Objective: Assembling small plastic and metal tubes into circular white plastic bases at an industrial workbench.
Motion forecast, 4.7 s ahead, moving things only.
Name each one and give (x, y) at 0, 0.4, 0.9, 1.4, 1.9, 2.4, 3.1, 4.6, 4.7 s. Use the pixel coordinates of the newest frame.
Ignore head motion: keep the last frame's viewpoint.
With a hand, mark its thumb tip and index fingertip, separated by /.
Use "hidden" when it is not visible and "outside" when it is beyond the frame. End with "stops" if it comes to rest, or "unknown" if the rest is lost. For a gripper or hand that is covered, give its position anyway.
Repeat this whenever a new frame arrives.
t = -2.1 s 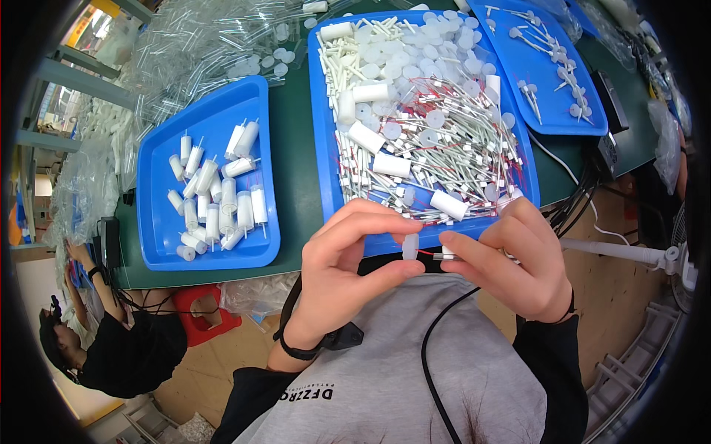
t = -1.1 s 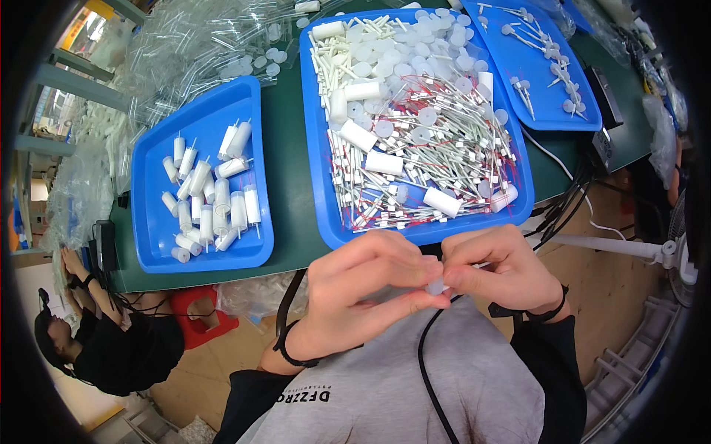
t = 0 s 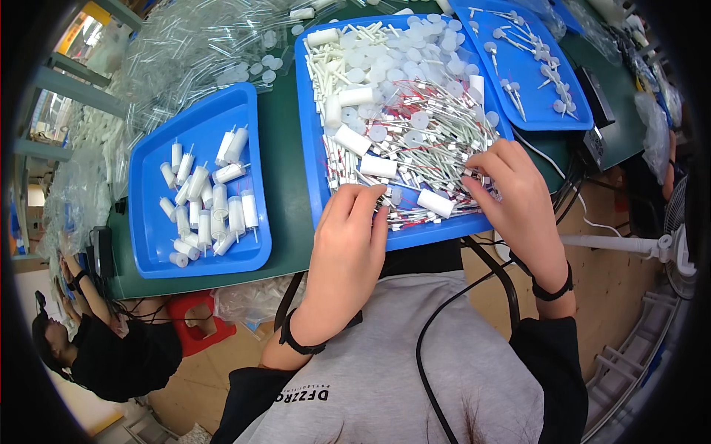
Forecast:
round translucent plastic base: hidden hidden hidden hidden (417, 192) (421, 221) (418, 226) (407, 237) (415, 242)
thin white tube with red wire: hidden hidden hidden hidden (493, 173) (535, 208) (491, 221) (492, 204) (484, 213)
left hand: (378, 210)/(380, 191) (390, 206)/(384, 189) (388, 208)/(382, 192) (388, 208)/(382, 192) (415, 211)/(405, 167) (416, 242)/(409, 197) (414, 249)/(411, 210) (409, 260)/(403, 223) (413, 264)/(408, 224)
right hand: (474, 185)/(479, 173) (476, 181)/(482, 169) (514, 108)/(522, 108) (487, 93)/(493, 89) (473, 205)/(481, 196) (481, 227)/(492, 203) (443, 242)/(457, 213) (441, 241)/(455, 211) (436, 249)/(450, 221)

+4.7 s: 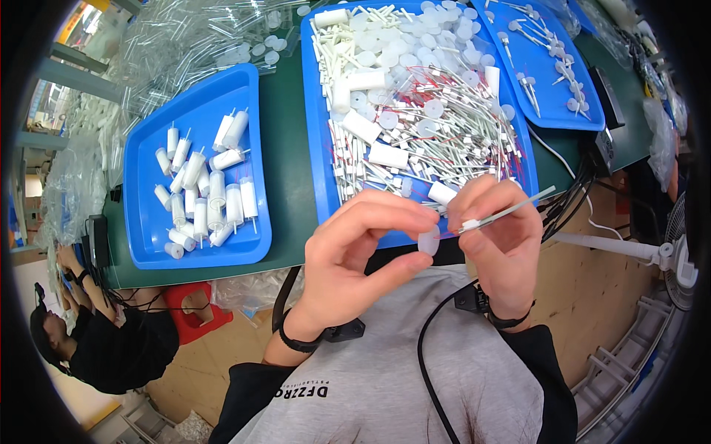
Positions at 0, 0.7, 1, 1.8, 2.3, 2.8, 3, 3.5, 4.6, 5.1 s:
round translucent plastic base: (429, 240) (429, 243) (429, 248) (421, 250) (433, 235) (457, 226) (459, 228) (461, 227) (462, 222) (474, 219)
thin white tube with red wire: (503, 212) (461, 244) (452, 247) (437, 250) hidden hidden hidden hidden hidden hidden
tube assembly with round base: hidden hidden hidden hidden hidden hidden hidden hidden (387, 166) (369, 149)
left hand: (425, 262)/(423, 220) (425, 265)/(428, 226) (426, 268)/(426, 231) (424, 265)/(418, 239) (337, 183)/(342, 167) (369, 206)/(369, 197) (351, 188)/(350, 177) (360, 186)/(361, 171) (366, 174)/(362, 168) (346, 166)/(339, 168)
right hand: (451, 247)/(468, 219) (453, 252)/(459, 230) (451, 255)/(464, 234) (434, 263)/(439, 249) (440, 248)/(447, 236) (458, 242)/(467, 232) (459, 245)/(470, 235) (461, 244)/(471, 235) (460, 241)/(470, 232) (465, 238)/(471, 230)

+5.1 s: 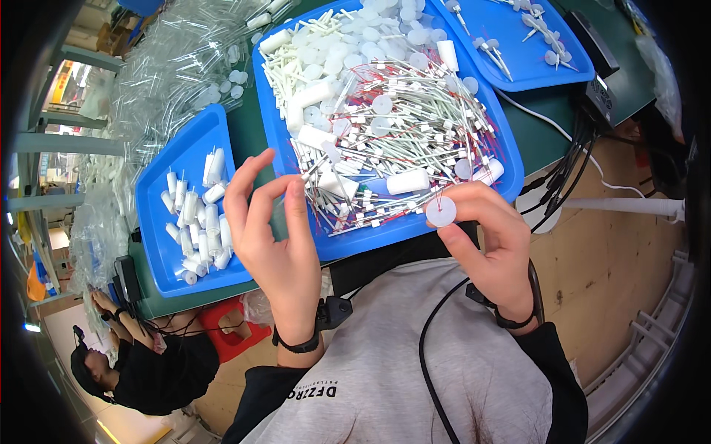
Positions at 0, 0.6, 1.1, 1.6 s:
round translucent plastic base: (441, 211) (416, 228) (398, 250) (456, 215)
tube assembly with round base: (320, 162) (385, 188) (381, 200) (393, 201)
left hand: (301, 183)/(296, 186) (371, 215)/(366, 202) (370, 221)/(360, 213) (371, 225)/(376, 216)
right hand: (435, 232)/(440, 222) (405, 245)/(406, 223) (381, 256)/(393, 233) (437, 235)/(427, 217)

